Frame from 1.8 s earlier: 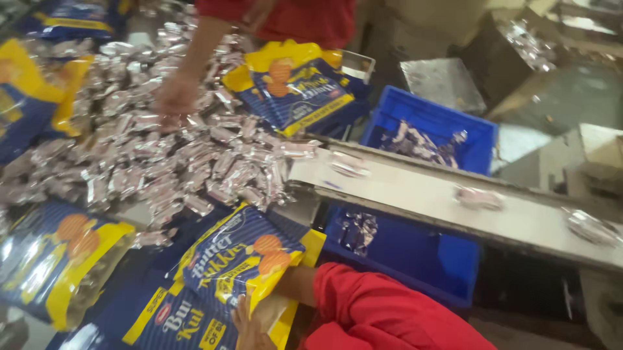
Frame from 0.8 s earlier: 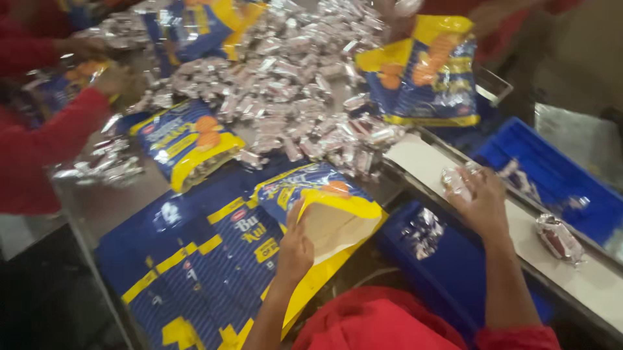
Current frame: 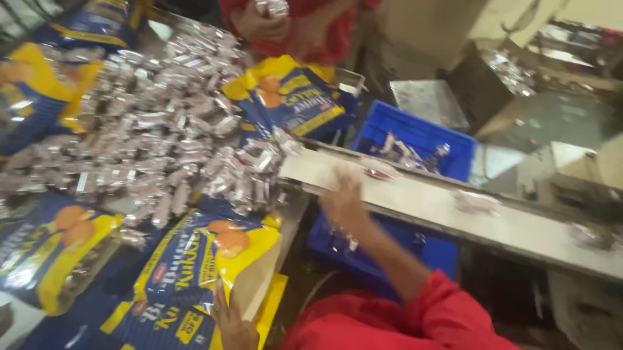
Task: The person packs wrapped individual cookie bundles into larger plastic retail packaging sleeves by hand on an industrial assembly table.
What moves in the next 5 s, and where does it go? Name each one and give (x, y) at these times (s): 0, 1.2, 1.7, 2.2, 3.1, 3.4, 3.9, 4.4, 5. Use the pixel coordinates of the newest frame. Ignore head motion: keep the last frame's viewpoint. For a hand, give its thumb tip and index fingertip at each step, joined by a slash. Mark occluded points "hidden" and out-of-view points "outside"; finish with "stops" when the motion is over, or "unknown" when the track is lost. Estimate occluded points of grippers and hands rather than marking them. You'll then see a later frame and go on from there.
blue and yellow cookie bag: (214, 255) (212, 253) (215, 251) (220, 256) (227, 250) (231, 250) (197, 269) (195, 276) (191, 264)
silver wrapped cookie packets: hidden (422, 187) (306, 197) hidden hidden hidden hidden hidden hidden
silver wrapped cookie packets: hidden hidden hidden (434, 175) (352, 198) (260, 287) hidden hidden hidden
silver wrapped cookie packets: hidden hidden hidden hidden hidden (387, 172) (329, 178) (359, 183) hidden
left hand: (244, 316)/(233, 287) (243, 305)/(234, 284) (255, 300)/(224, 275) (250, 317)/(239, 289) (241, 314)/(232, 282) (252, 320)/(242, 293) (237, 336)/(227, 306) (249, 318)/(213, 299) (237, 317)/(220, 294)
right hand: (323, 201)/(325, 199) (254, 302)/(241, 295) (313, 213)/(312, 186) (238, 305)/(230, 297) (347, 212)/(342, 187) (256, 322)/(242, 300) (310, 203)/(313, 186) (345, 198)/(345, 180) (247, 317)/(237, 308)

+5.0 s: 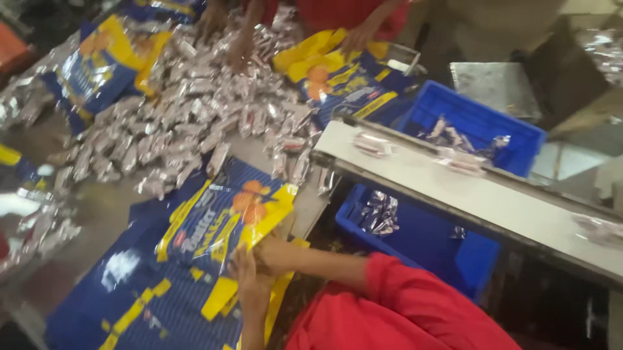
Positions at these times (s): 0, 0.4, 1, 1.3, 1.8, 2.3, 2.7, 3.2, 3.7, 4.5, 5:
blue and yellow cookie bag: (229, 222) (229, 226) (194, 248) (179, 244) (108, 213) (16, 203) stops
blue and yellow cookie bag: hidden hidden hidden hidden (204, 175) (145, 201) (213, 235) (220, 239) (224, 247) stops
silver wrapped cookie packets: (459, 160) (377, 141) (267, 240) hidden hidden hidden hidden hidden hidden hidden hidden
silver wrapped cookie packets: hidden hidden hidden hidden hidden hidden hidden (294, 181) (317, 131) (261, 218) hidden
left hand: (263, 274)/(250, 251) (261, 279)/(254, 250) (263, 263)/(255, 237) (226, 271)/(218, 253) (226, 272)/(200, 263) (242, 283)/(222, 274) (249, 285)/(249, 285) (248, 278)/(249, 273) (252, 288)/(243, 286) (266, 289)/(265, 289) (222, 281)/(225, 266)
right hand: (272, 277)/(264, 267) (392, 157)/(377, 130) (262, 267)/(250, 259) (275, 270)/(264, 258) (206, 243)/(196, 230) (179, 210)/(170, 196) (247, 237)/(233, 226) (285, 216)/(283, 193) (298, 157)/(300, 138) (268, 240)/(259, 218) (253, 190)/(256, 176)

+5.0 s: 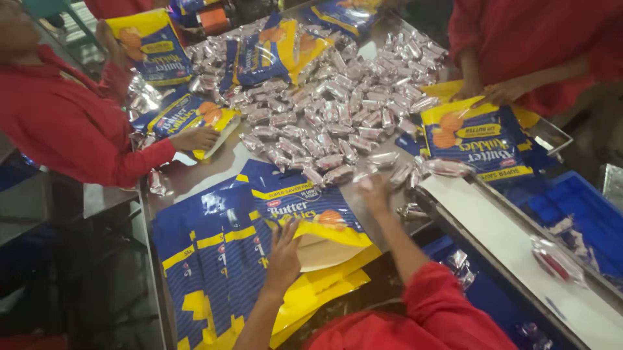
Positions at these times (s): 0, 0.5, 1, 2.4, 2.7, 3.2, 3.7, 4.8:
blue and yellow cookie bag: (311, 224) (350, 221) (362, 213) (379, 218) (375, 225) (368, 225) (365, 216) (361, 213)
silver wrapped cookie packets: hidden hidden hidden hidden (492, 202) (392, 193) hidden hidden
left hand: (293, 249)/(300, 238) (367, 266)/(375, 245) (365, 275)/(375, 265) (351, 258)/(363, 241) (333, 264)/(357, 238) (328, 255)/(343, 220) (378, 256)/(399, 240) (325, 260)/(335, 232)
right hand: (350, 189)/(358, 179) (349, 245)/(348, 224) (340, 260)/(338, 248) (362, 251)/(361, 231) (373, 269)/(369, 252) (402, 205)/(405, 183) (356, 242)/(354, 230) (432, 248)/(432, 247)

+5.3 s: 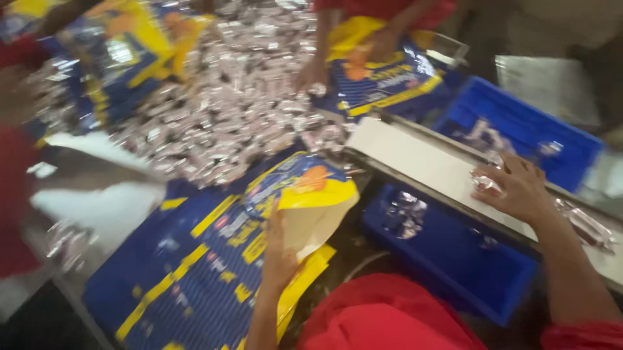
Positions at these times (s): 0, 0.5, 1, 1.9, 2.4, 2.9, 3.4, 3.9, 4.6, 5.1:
blue and yellow cookie bag: (302, 194) (292, 195) (293, 206) (283, 199) (293, 204) (298, 209) (292, 210) (286, 212) (276, 212) (266, 215)
silver wrapped cookie packets: hidden hidden hidden (476, 169) (366, 124) hidden hidden hidden hidden hidden
silver wrapped cookie packets: hidden hidden hidden hidden hidden hidden hidden hidden (574, 209) (497, 191)
left hand: (299, 241)/(280, 207) (310, 269)/(317, 228) (301, 258)/(301, 225) (302, 254)/(299, 229) (307, 252)/(297, 223) (305, 247)/(307, 221) (301, 264)/(298, 238) (303, 263)/(298, 238) (298, 272)/(296, 244) (290, 274)/(287, 245)
right hand: (470, 194)/(472, 170) (297, 249)/(291, 235) (344, 114)/(348, 99) (294, 255)/(285, 242) (369, 139)/(359, 115) (279, 228)/(270, 212) (355, 219)/(346, 212) (462, 203)/(464, 180) (316, 246)/(314, 219) (479, 200)/(492, 176)

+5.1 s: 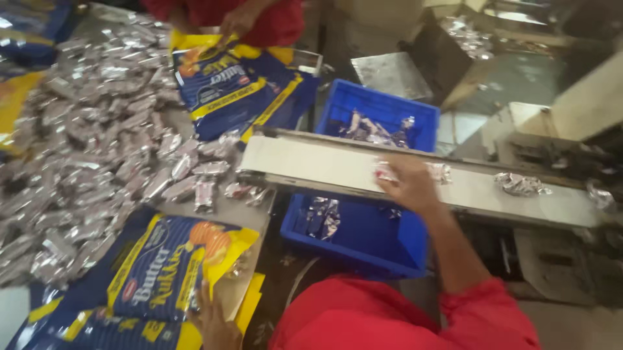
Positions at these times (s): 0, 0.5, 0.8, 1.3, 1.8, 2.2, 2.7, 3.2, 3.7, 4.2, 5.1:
blue and yellow cookie bag: (180, 267) (195, 264) (186, 263) (181, 261) (174, 263) (181, 270) (144, 300) outside outside stops
blue and yellow cookie bag: (146, 331) (146, 331) (146, 331) (146, 331) (146, 331) (146, 331) (146, 331) (146, 331) (184, 302) (178, 310) (163, 294)
silver wrapped cookie packets: (389, 173) (247, 288) hidden hidden hidden hidden hidden hidden hidden hidden hidden
silver wrapped cookie packets: hidden (380, 214) (380, 214) (269, 147) (170, 294) hidden hidden hidden hidden hidden hidden
silver wrapped cookie packets: hidden hidden hidden hidden hidden hidden hidden hidden (337, 160) (314, 166) hidden
left hand: (229, 319)/(217, 290) (243, 303)/(221, 279) (242, 301)/(226, 279) (239, 299)/(218, 277) (227, 295)/(212, 273) (230, 297)/(215, 275) (221, 314)/(225, 310) (234, 339)/(227, 325) (238, 332)/(234, 331) (213, 321)/(214, 312) (189, 332)/(187, 311)
right hand: (376, 185)/(380, 162) (257, 302)/(243, 278) (221, 295)/(213, 283) (293, 139)/(278, 118) (267, 227)/(259, 211) (227, 293)/(214, 287) (191, 303)/(169, 275) outside (271, 180)/(267, 158) (316, 178)/(306, 154) (214, 232)/(207, 193)

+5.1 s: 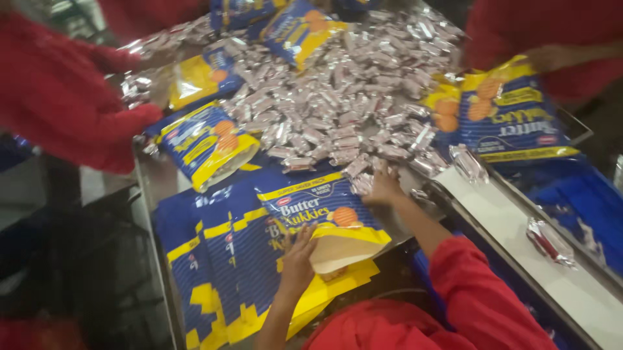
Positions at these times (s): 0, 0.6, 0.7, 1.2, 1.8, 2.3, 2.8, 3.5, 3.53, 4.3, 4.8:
blue and yellow cookie bag: (321, 219) (327, 212) (341, 223) (360, 209) (360, 215) (378, 218) (357, 222) (369, 209) (372, 209) (374, 216) (364, 208)
silver wrapped cookie packets: hidden hidden hidden (612, 316) (527, 254) (371, 243) hidden hidden hidden hidden hidden
silver wrapped cookie packets: hidden hidden hidden hidden hidden hidden hidden (561, 233) (561, 233) (375, 253) hidden
left hand: (307, 256)/(316, 242) (339, 262)/(350, 244) (356, 275)/(370, 258) (358, 265)/(364, 249) (345, 261)/(344, 223) (347, 251)/(369, 219) (333, 273)/(354, 251) (340, 257)/(357, 230) (338, 258)/(357, 231) (357, 260)/(363, 235) (344, 258)/(357, 234)
right hand: (362, 203)/(378, 172) (332, 257)/(325, 233) (331, 248)/(325, 225) (349, 246)/(340, 231) (520, 260)/(544, 238) (378, 256)/(366, 231) (337, 241)/(331, 227) (463, 238)/(470, 222) (491, 226)/(510, 207) (367, 267)/(364, 245) (441, 188)/(452, 169)

